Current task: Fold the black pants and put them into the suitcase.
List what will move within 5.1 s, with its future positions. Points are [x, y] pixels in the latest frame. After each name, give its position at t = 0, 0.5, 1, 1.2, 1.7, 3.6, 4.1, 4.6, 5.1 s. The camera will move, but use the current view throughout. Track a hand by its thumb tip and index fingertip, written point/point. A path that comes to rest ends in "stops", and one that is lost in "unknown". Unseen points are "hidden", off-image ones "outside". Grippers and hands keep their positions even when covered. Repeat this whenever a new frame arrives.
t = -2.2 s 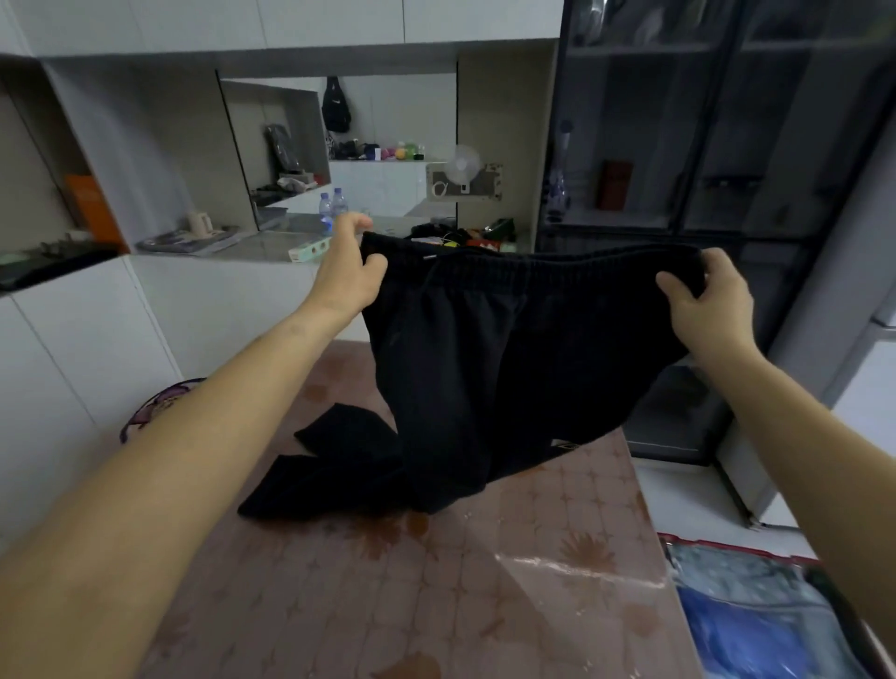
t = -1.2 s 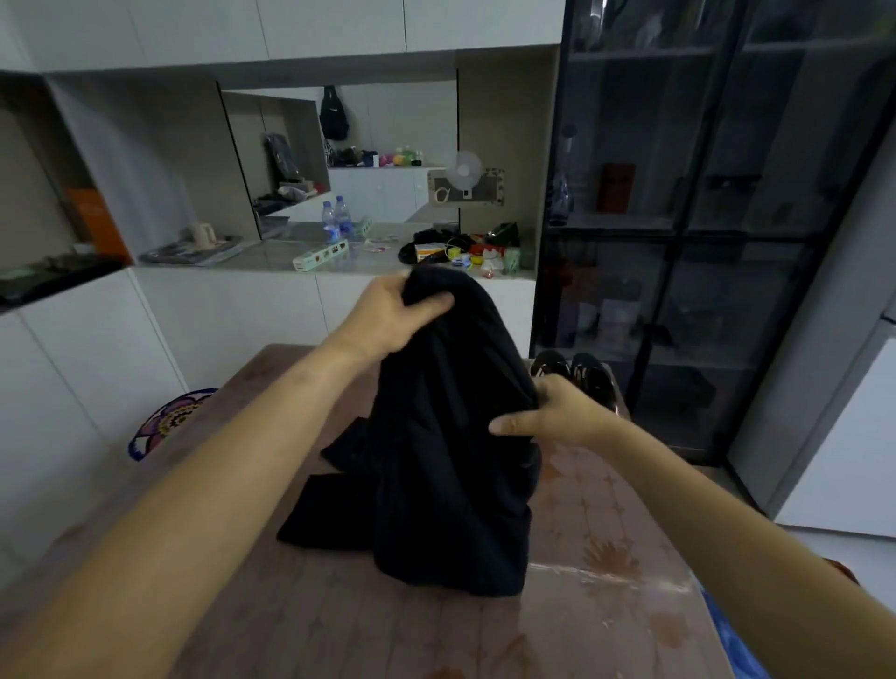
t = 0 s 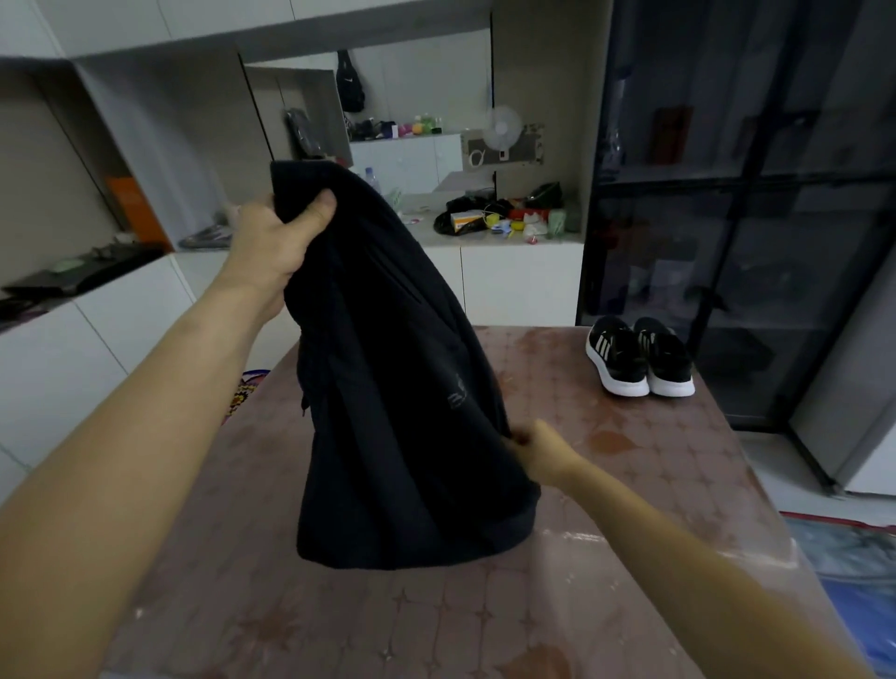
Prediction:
black pants: [406, 406] [556, 371] [547, 429] [470, 494] [461, 513] [477, 463] [464, 480] [463, 467] [453, 472]
left hand: [334, 193]/[337, 189] [386, 224]/[385, 215] [354, 266]/[345, 279] [333, 337]/[324, 354] [323, 392]/[311, 405] [311, 428]/[283, 442] [449, 625]/[422, 540] [457, 485]/[454, 488] [499, 479]/[516, 457]
right hand: [500, 441]/[507, 458] [731, 257]/[730, 263] [717, 307]/[705, 335] [677, 405]/[693, 424] [716, 509]/[715, 521] [729, 399]/[762, 432] [545, 514]/[567, 524] [537, 509]/[561, 533] [562, 522]/[569, 521]

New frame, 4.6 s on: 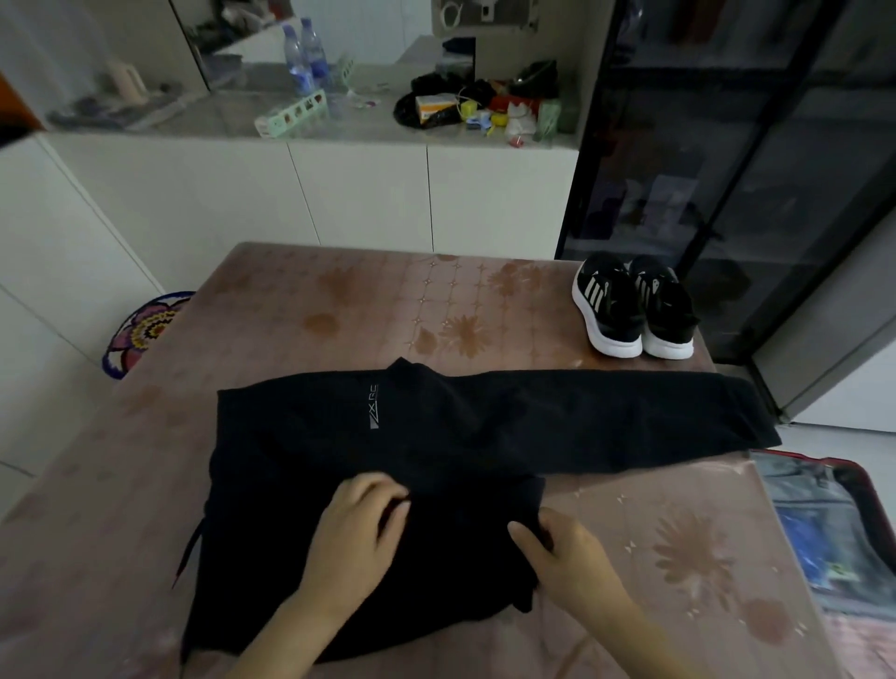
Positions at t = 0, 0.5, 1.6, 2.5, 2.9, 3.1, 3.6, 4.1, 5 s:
black pants: [420, 469] [409, 462] [403, 465] [399, 486] [415, 508] [416, 525] [455, 518] [474, 514] [477, 519]
left hand: [410, 501]/[408, 493] [464, 463]/[485, 435] [481, 484]/[482, 440] [492, 519]/[476, 469] [358, 650]/[340, 622] [332, 622]/[321, 626] [383, 581]/[369, 552] [500, 481]/[492, 443] [518, 450]/[511, 409]
right hand: [510, 522]/[537, 553] [538, 530]/[547, 532] [595, 614]/[621, 609] [707, 556]/[705, 525] [682, 556]/[707, 566] [810, 547]/[812, 551] [888, 595]/[892, 586] outside [806, 503]/[803, 477]

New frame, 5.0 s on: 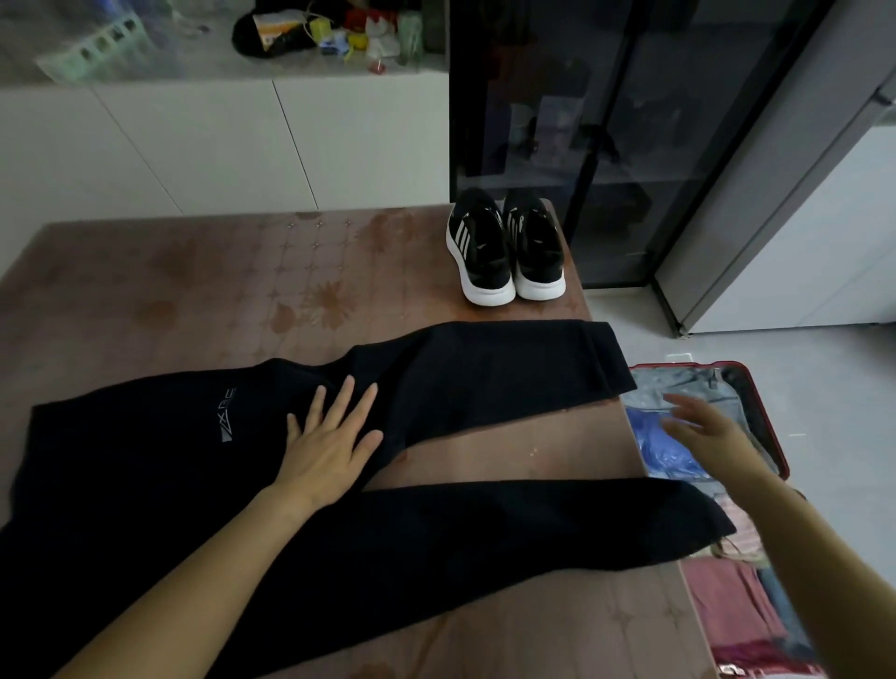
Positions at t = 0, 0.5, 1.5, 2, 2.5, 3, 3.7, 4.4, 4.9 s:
black pants: [336, 511] [347, 466] [336, 472] [331, 453] [325, 452] [271, 525] [321, 562] [284, 558] [354, 539]
left hand: [377, 429]/[371, 383] [369, 395]/[354, 359] [163, 398]/[155, 384] [201, 388]/[195, 353] [118, 392]/[116, 390] [27, 476]/[17, 476] outside [459, 544]/[460, 515] [564, 541]/[544, 494]
right hand: [663, 428]/[662, 402] [581, 354]/[586, 328] [601, 351]/[593, 338] [459, 347]/[462, 327] [357, 353]/[376, 342] [348, 372]/[359, 369] [397, 590]/[391, 584] [574, 556]/[571, 528] [661, 425]/[668, 436]

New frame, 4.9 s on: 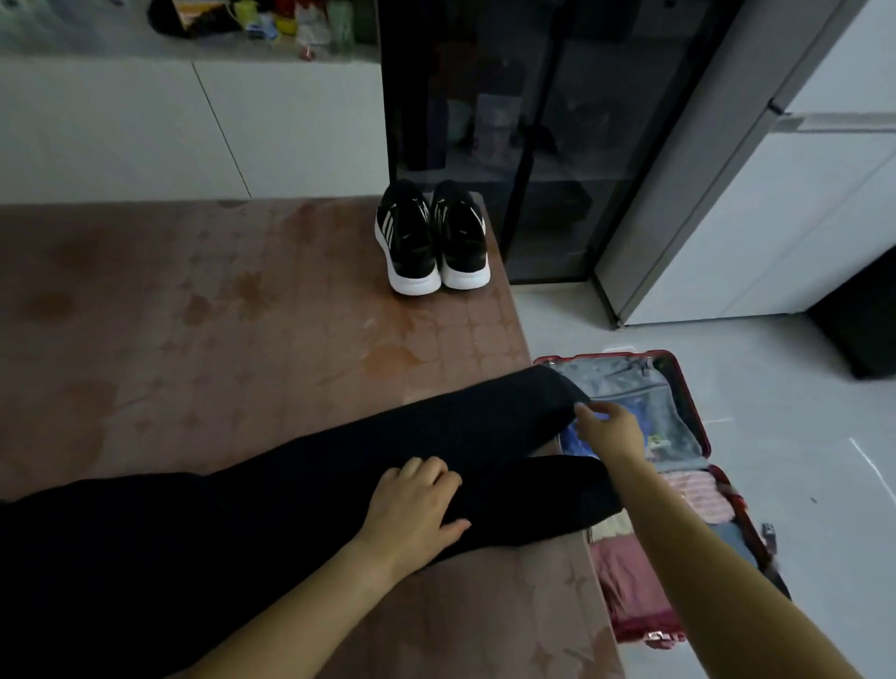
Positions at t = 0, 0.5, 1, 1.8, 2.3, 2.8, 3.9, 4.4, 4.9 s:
black pants: [266, 532] [265, 535] [253, 547] [443, 503] [443, 492] [366, 507] [349, 485] [285, 512] [245, 516]
left hand: [475, 518]/[461, 475] [440, 505]/[436, 494] [459, 606]/[443, 538] [615, 378]/[590, 386] [618, 377]/[608, 351] [465, 399]/[448, 413] [109, 437]/[67, 422] outside outside
right hand: [575, 405]/[583, 416] [599, 362]/[609, 354] [612, 486]/[613, 499] [650, 425]/[643, 386] [638, 358]/[652, 353] [693, 372]/[688, 348] [572, 344]/[590, 351] [316, 390]/[329, 370] [206, 384]/[227, 381]

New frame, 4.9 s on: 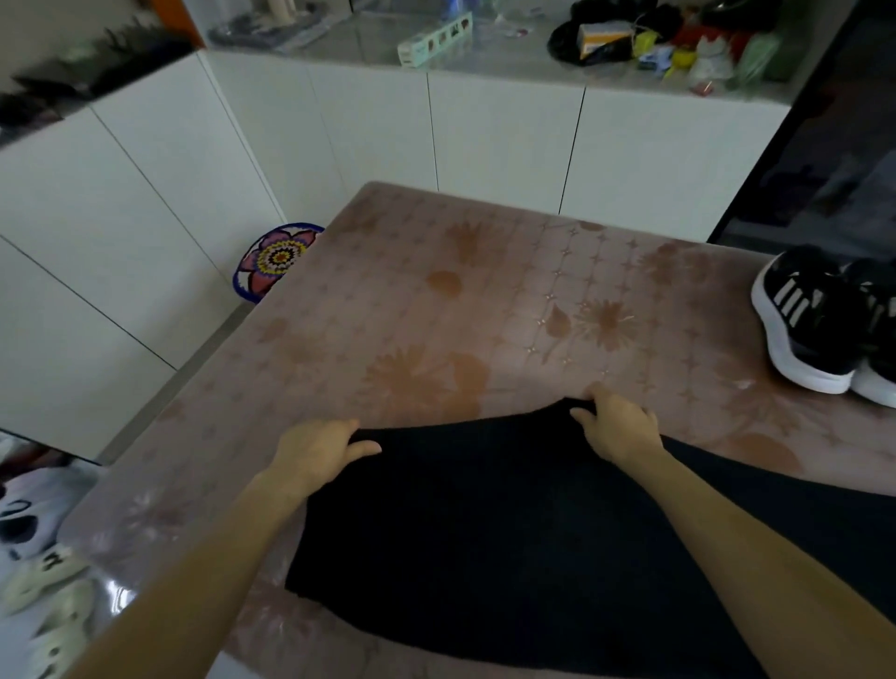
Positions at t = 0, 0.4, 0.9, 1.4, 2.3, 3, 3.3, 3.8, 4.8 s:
black pants: [588, 553] [585, 551] [606, 546] [699, 571] [637, 542] [619, 535] [623, 540] [696, 562] [694, 568]
left hand: [379, 441]/[349, 437] [377, 471]/[316, 437] [361, 484]/[329, 460] [559, 538]/[544, 482] [410, 463]/[404, 419] [433, 445]/[412, 407] [412, 461]/[375, 414] [511, 449]/[498, 403] [586, 546]/[515, 476]
right hand: [575, 404]/[585, 407] [520, 484]/[534, 439] [531, 596]/[542, 566] [540, 507]/[538, 487] [524, 630]/[516, 540] [673, 631]/[663, 558] [531, 605]/[521, 522] [550, 515]/[561, 476] [618, 489]/[625, 450]

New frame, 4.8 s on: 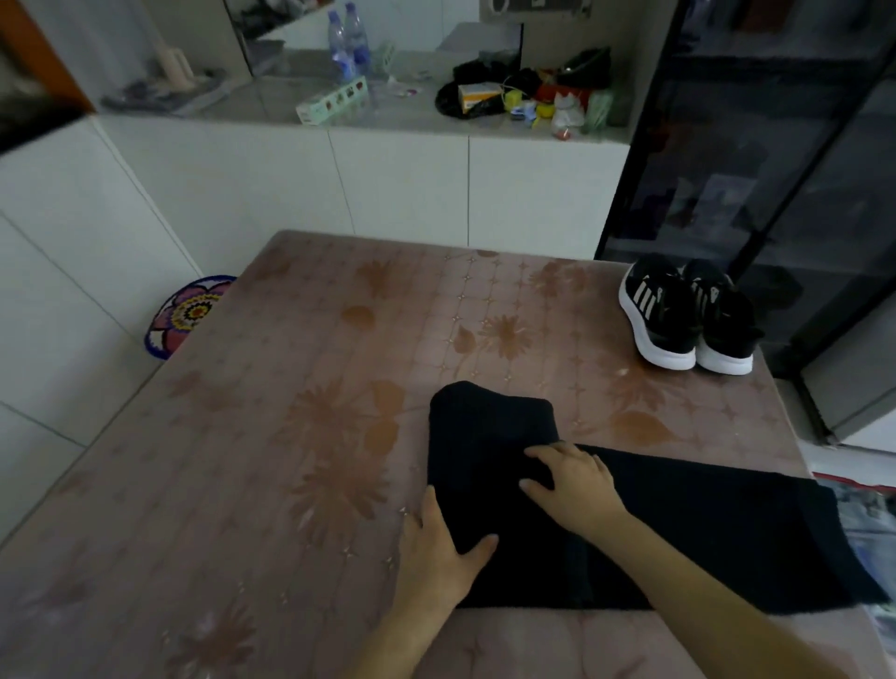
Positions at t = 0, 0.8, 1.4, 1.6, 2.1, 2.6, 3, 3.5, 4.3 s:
black pants: [588, 532] [509, 507] [633, 541] [663, 555] [646, 555] [716, 569] [805, 578] [778, 583] [763, 595]
left hand: [499, 533]/[434, 484] [434, 520]/[394, 505] [593, 547]/[565, 486] [679, 587]/[631, 523] [592, 531]/[540, 487] [697, 579]/[640, 475] outside/[809, 520] [831, 564]/[834, 514] [756, 596]/[720, 500]
right hand: [520, 476]/[526, 441] [448, 432]/[417, 416] [612, 437]/[597, 424] [684, 482]/[657, 460] [655, 579]/[666, 524] [708, 590]/[700, 525] [812, 620]/[834, 559] [829, 634]/[847, 584] [774, 661]/[810, 623]

